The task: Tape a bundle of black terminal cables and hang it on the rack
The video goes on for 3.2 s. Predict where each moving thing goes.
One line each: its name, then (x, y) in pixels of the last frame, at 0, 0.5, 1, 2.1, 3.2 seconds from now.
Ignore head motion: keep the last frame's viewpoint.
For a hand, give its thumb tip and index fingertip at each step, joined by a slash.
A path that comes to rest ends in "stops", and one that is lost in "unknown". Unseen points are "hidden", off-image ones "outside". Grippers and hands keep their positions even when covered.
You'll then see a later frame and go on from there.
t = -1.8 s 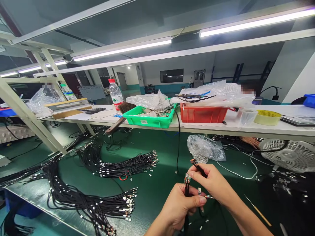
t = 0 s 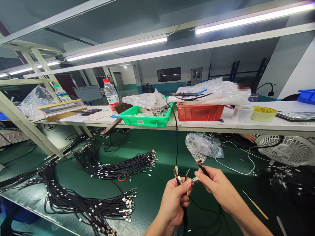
small bunch of black terminal cables: (182, 193) (187, 198) (188, 205) (183, 202) (188, 200)
left hand: (191, 179)/(190, 185) (202, 195)/(197, 203) (206, 204)/(200, 209) (196, 191)/(193, 195) (204, 198)/(198, 204)
right hand: (196, 171)/(202, 181) (192, 171)/(188, 171) (192, 174)/(198, 181) (195, 179)/(205, 187) (191, 180)/(197, 182)

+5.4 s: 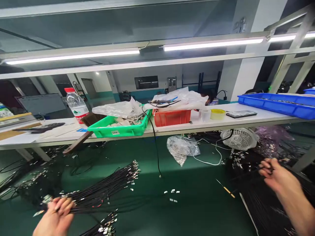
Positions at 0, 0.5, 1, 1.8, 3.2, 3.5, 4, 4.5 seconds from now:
small bunch of black terminal cables: (74, 209) (126, 202) (133, 198) (152, 190) stops
bundle of black terminal cables: hidden hidden (255, 169) (166, 200) (149, 187) (166, 197) (161, 202) (162, 202)
left hand: (60, 199)/(61, 203) (102, 192)/(99, 200) unknown

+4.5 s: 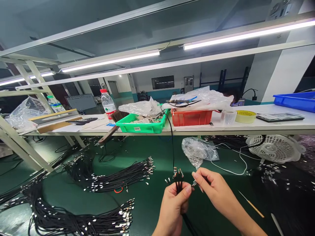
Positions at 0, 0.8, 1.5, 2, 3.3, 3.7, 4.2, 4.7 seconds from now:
bundle of black terminal cables: (180, 197) (182, 198) (181, 198) (181, 198) (180, 200) (180, 200) (186, 199) (187, 198)
left hand: (190, 187)/(189, 191) (189, 185)/(194, 191) (184, 183)/(185, 188) (186, 183)/(184, 188) (188, 186)/(187, 192) (188, 186)/(189, 192) (192, 186)/(199, 194) (196, 188)/(202, 199)
right hand: (194, 174)/(203, 188) (191, 172)/(196, 178) (191, 175)/(199, 186) (192, 176)/(197, 186) (194, 182)/(199, 188) (194, 183)/(199, 189) (190, 171)/(189, 172) (184, 171)/(191, 179)

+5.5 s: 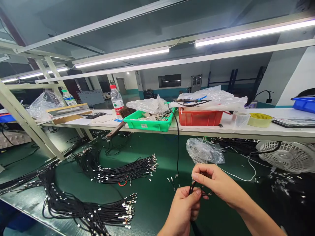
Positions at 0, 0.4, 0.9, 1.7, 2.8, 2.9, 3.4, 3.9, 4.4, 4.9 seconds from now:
left hand: (201, 188)/(206, 198) (198, 189)/(198, 186) (194, 184)/(193, 193) (198, 190)/(199, 188) (195, 194)/(198, 192) (196, 194)/(198, 193) (196, 193)/(198, 192) (195, 186)/(197, 192) (194, 184)/(191, 192) (195, 186)/(196, 194)
right hand: (193, 175)/(198, 183) (203, 180)/(196, 177) (205, 178)/(212, 191) (204, 183)/(212, 194) (199, 183)/(208, 195) (198, 182)/(208, 194) (201, 182)/(206, 194) (203, 182)/(205, 192) (201, 186)/(205, 198) (202, 185)/(205, 197)

